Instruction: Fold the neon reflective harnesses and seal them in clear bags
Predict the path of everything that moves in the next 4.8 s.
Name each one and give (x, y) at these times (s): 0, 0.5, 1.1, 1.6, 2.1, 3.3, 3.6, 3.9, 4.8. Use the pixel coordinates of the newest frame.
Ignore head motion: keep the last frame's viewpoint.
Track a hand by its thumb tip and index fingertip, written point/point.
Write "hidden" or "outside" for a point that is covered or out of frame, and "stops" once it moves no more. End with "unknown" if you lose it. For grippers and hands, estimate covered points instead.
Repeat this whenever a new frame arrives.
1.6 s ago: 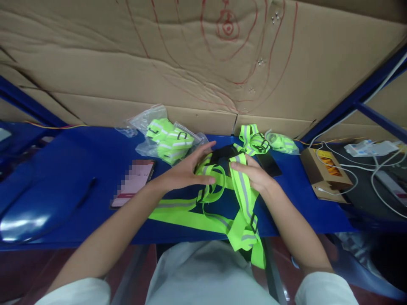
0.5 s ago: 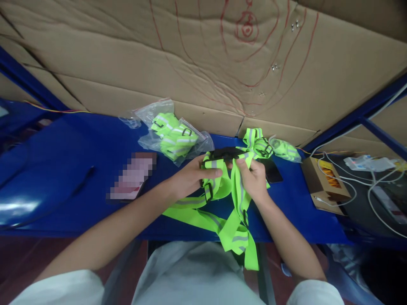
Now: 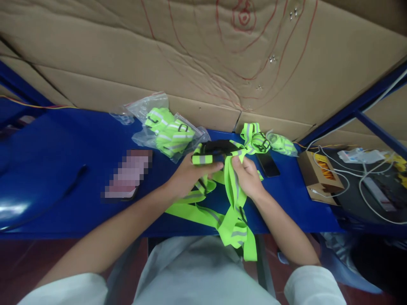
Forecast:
neon reflective harness: (224, 185) (214, 191) (211, 183) (240, 206) (239, 210) (241, 217) (249, 216) (271, 215) (280, 197)
left hand: (226, 164)/(216, 166) (227, 173)/(223, 156) (232, 187)/(234, 174) (248, 260)/(240, 244) (242, 247)/(240, 233) unknown
right hand: (232, 157)/(227, 168) (223, 159)/(213, 160) (220, 147)/(226, 152) (251, 175)/(248, 167) (247, 244)/(234, 188) (252, 214)/(242, 202) (265, 208)/(257, 196) (288, 212)/(275, 195) (292, 186)/(284, 171)

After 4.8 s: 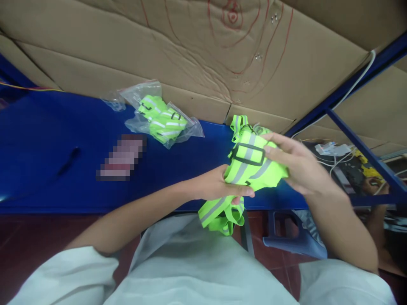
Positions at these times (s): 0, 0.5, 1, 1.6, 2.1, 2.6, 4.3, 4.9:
neon reflective harness: (253, 165) (228, 184) (233, 180) (224, 183) (235, 175) (249, 164) (271, 157) (271, 158)
left hand: (259, 196)/(247, 200) (241, 202)/(234, 199) (237, 203)/(235, 209) (235, 198)/(240, 199) (234, 212)/(234, 204) (234, 224)/(243, 217) (210, 193)/(213, 201) (207, 192)/(190, 196)
right hand: (258, 152)/(257, 146) (228, 201)/(219, 162) (236, 159)/(228, 168) (217, 186)/(218, 165) (231, 169)/(233, 149) (241, 161)/(257, 126) (294, 145)/(278, 131) (315, 153)/(289, 136)

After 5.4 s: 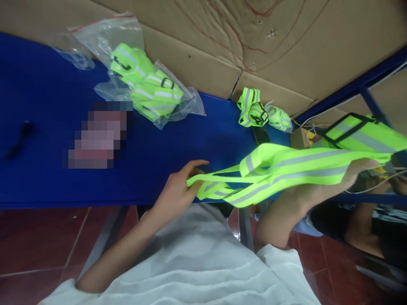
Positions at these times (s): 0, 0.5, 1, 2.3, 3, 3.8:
neon reflective harness: (308, 165) (308, 167) (306, 178) (306, 142) (299, 128) (227, 162)
left hand: (205, 179)/(208, 166) (191, 203)/(202, 181) (197, 184)/(193, 177) (190, 187)/(198, 163) (276, 219)/(282, 188) (233, 175)/(234, 167)
right hand: (375, 155)/(341, 132) (368, 159)/(382, 142) unknown

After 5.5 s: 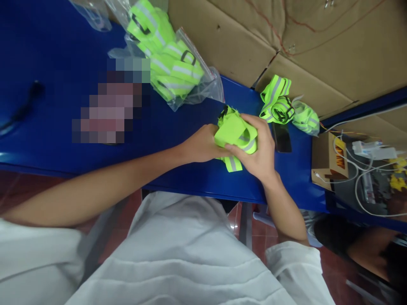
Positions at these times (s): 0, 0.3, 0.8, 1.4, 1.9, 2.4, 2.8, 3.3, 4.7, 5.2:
neon reflective harness: (235, 137) (243, 129) (243, 127) (251, 149) (230, 132) (249, 130) (273, 119) (280, 119) (232, 138) (239, 133)
clear zip bag: (209, 83) (209, 83) (209, 83) (209, 83) (209, 83) (209, 83) (212, 81) (207, 50) (223, 76) (225, 74)
left hand: (236, 153)/(232, 146) (233, 154)/(218, 150) (235, 146)/(218, 103) (246, 151)/(260, 155) (242, 154)/(230, 131) unknown
right hand: (230, 148)/(240, 117) (247, 126)/(250, 123) (253, 124)/(246, 119) (250, 124)/(236, 126) (260, 128)/(235, 124) (242, 133)/(257, 120) (272, 117)/(283, 110) (278, 115)/(290, 109) (226, 146)/(236, 119) (231, 137)/(252, 116)

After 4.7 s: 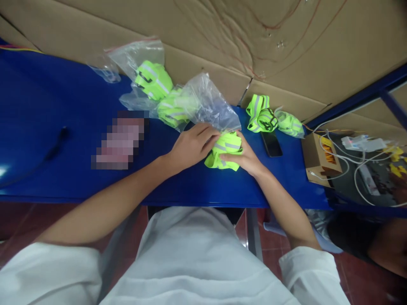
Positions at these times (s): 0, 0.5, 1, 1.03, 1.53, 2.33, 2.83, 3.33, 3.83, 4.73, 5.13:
neon reflective harness: (225, 151) (230, 145) (226, 151) (224, 153) (226, 146) (222, 147) (221, 146) (209, 137) (210, 135) stops
clear zip bag: (209, 105) (210, 103) (223, 99) (220, 101) (205, 108) (206, 114) (209, 117) (188, 115) (197, 116) (207, 128) (203, 128)
left hand: (217, 139)/(219, 137) (214, 142)/(221, 141) (220, 137)/(209, 110) (222, 139)/(215, 116) (230, 148)/(223, 134) (230, 155)/(224, 133) (229, 152)/(226, 137) (218, 134)/(218, 127) (220, 135)/(224, 129) (223, 140)/(230, 138) (215, 128)/(224, 132)
right hand: (220, 158)/(226, 135) (223, 150)/(239, 130) (220, 159)/(233, 131) (219, 162)/(231, 132) (218, 155)/(225, 139) (218, 161)/(221, 133) (223, 161)/(224, 134) (228, 142)/(228, 139) (211, 157)/(221, 129) (223, 147)/(222, 131) (210, 161)/(213, 136)

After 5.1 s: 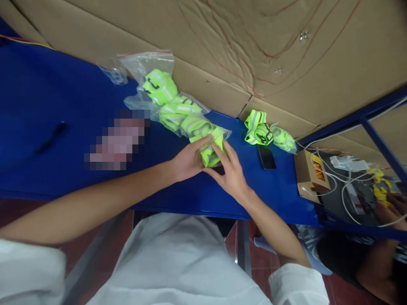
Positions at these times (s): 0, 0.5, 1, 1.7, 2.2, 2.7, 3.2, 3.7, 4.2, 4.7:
neon reflective harness: (207, 141) (219, 145) (213, 154) (193, 141) (190, 140) (203, 162) (205, 175) (204, 189) (209, 182) (228, 206)
clear zip bag: (203, 136) (214, 143) (203, 145) (196, 142) (195, 142) (207, 158) (207, 172) (209, 184) (214, 177) (229, 201)
left hand: (214, 136)/(223, 141) (232, 172)/(233, 182) (215, 171)/(224, 141) (218, 163)/(223, 138) (216, 153)/(219, 144) (218, 153)/(224, 138) (226, 187)/(232, 151) (231, 189)/(240, 157) (228, 183)/(234, 157) (230, 180)/(239, 177)
right hand: (207, 168)/(212, 144) (236, 150)/(232, 144) (223, 161)/(226, 158) (208, 169)/(205, 160) (223, 164)/(215, 153) (228, 168)/(231, 151) (222, 182)/(216, 160) (218, 204)/(211, 194) (243, 182)/(242, 163) (260, 167)/(253, 181)

